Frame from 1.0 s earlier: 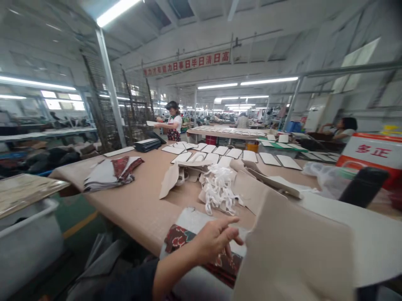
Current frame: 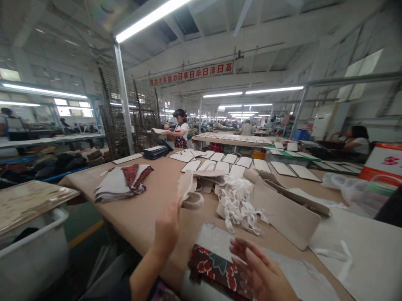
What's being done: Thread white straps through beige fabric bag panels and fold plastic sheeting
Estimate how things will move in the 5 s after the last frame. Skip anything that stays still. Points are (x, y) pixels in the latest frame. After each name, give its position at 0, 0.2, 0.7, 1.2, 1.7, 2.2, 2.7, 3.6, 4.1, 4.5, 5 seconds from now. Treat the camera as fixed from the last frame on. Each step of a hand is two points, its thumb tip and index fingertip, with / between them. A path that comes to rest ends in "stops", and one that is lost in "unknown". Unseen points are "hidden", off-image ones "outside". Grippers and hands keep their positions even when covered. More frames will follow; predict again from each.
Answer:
beige fabric bag panel: (185, 187) (205, 238) (207, 255) (203, 270) (200, 268) (193, 246) (197, 256) (202, 253) (208, 244) (216, 252) (214, 251)
left hand: (177, 208)/(180, 196) (205, 272)/(217, 260) unknown

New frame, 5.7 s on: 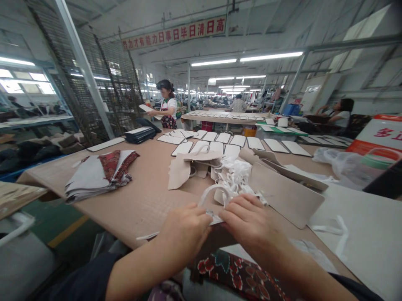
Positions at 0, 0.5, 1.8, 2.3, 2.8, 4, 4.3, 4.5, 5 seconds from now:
beige fabric bag panel: (212, 237) (211, 236) (242, 287) hidden hidden hidden hidden hidden hidden
beige fabric bag panel: (178, 171) (178, 171) (178, 171) (180, 168) (183, 164) (181, 246) (178, 231) (182, 227) (194, 226)
left hand: (209, 225)/(207, 231) (195, 225)/(192, 228) (238, 264)/(215, 252) (196, 180)/(192, 174) (174, 174)/(175, 169) (183, 218)/(178, 232) (174, 216)/(171, 231) (181, 213)/(179, 228) (173, 207)/(170, 190)
right hand: (225, 223)/(222, 221) (240, 218)/(230, 216) unknown

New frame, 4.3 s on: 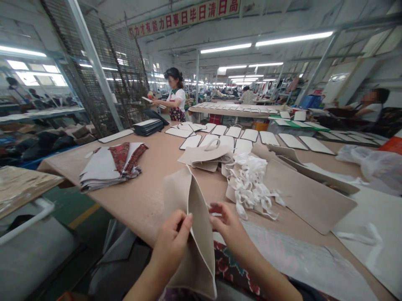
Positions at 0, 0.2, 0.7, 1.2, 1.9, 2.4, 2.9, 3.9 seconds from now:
beige fabric bag panel: (192, 230) (196, 228) (209, 230) (216, 228) (224, 231) (221, 241) (242, 246) (251, 244)
left hand: (189, 216)/(185, 232) (196, 213)/(193, 229) (188, 207)/(184, 188) (183, 213)/(190, 207) (211, 221)/(208, 220) (211, 217)/(202, 222) (222, 219)/(227, 214) (236, 203)/(230, 213)
right hand: (213, 217)/(212, 210) (208, 235)/(205, 221) (229, 214)/(222, 219) (238, 197)/(239, 202) (241, 203)/(240, 208) (256, 231)/(231, 205) (254, 199)/(244, 197) (263, 188)/(246, 174)

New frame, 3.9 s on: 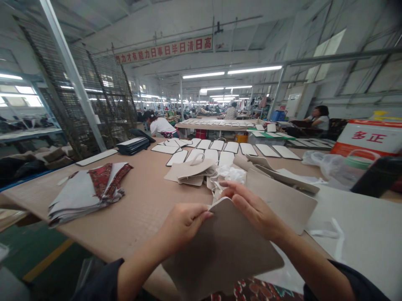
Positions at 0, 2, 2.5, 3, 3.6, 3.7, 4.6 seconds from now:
beige fabric bag panel: (194, 171) (185, 167) (167, 250) (167, 258) (171, 244) (174, 244) (202, 229)
left hand: (212, 215)/(209, 226) (179, 173)/(179, 177) (184, 267)/(188, 252) (178, 230)/(179, 237) (169, 214)/(166, 225) (171, 214)/(167, 224) (183, 210)/(189, 201)

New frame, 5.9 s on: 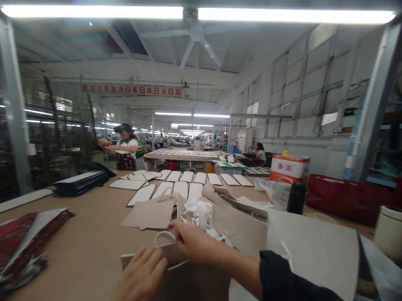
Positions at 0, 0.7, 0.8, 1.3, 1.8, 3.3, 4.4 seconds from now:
beige fabric bag panel: (185, 280) (163, 278) (164, 283) (170, 279) (185, 260) (187, 262) (197, 267)
left hand: (162, 263)/(168, 269) (168, 263)/(166, 261) (166, 261)/(164, 258) (165, 239)/(167, 221) (148, 240)/(156, 229) (184, 235)/(186, 234) (193, 240)/(198, 236)
right hand: (184, 242)/(172, 230) (179, 248)/(178, 250) (184, 263)/(180, 252) (192, 229)/(192, 232) (202, 219)/(202, 219) (196, 222)/(195, 225) (218, 220)/(208, 210)

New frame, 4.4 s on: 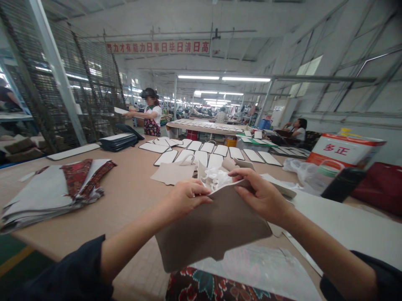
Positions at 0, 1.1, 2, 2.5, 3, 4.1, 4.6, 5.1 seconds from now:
beige fabric bag panel: (214, 224) (250, 246) hidden hidden hidden hidden hidden hidden
beige fabric bag panel: (173, 173) (173, 173) (173, 172) (174, 171) (172, 166) (184, 226) (185, 245) (181, 247)
left hand: (211, 201)/(215, 198) (224, 216)/(225, 216) (272, 225)/(261, 227) (190, 186)/(187, 180) (165, 166)/(168, 164) (163, 210)/(162, 206) (193, 211)/(185, 221) (187, 213)/(183, 219)
right hand: (241, 188)/(231, 176) (283, 202)/(279, 192) unknown

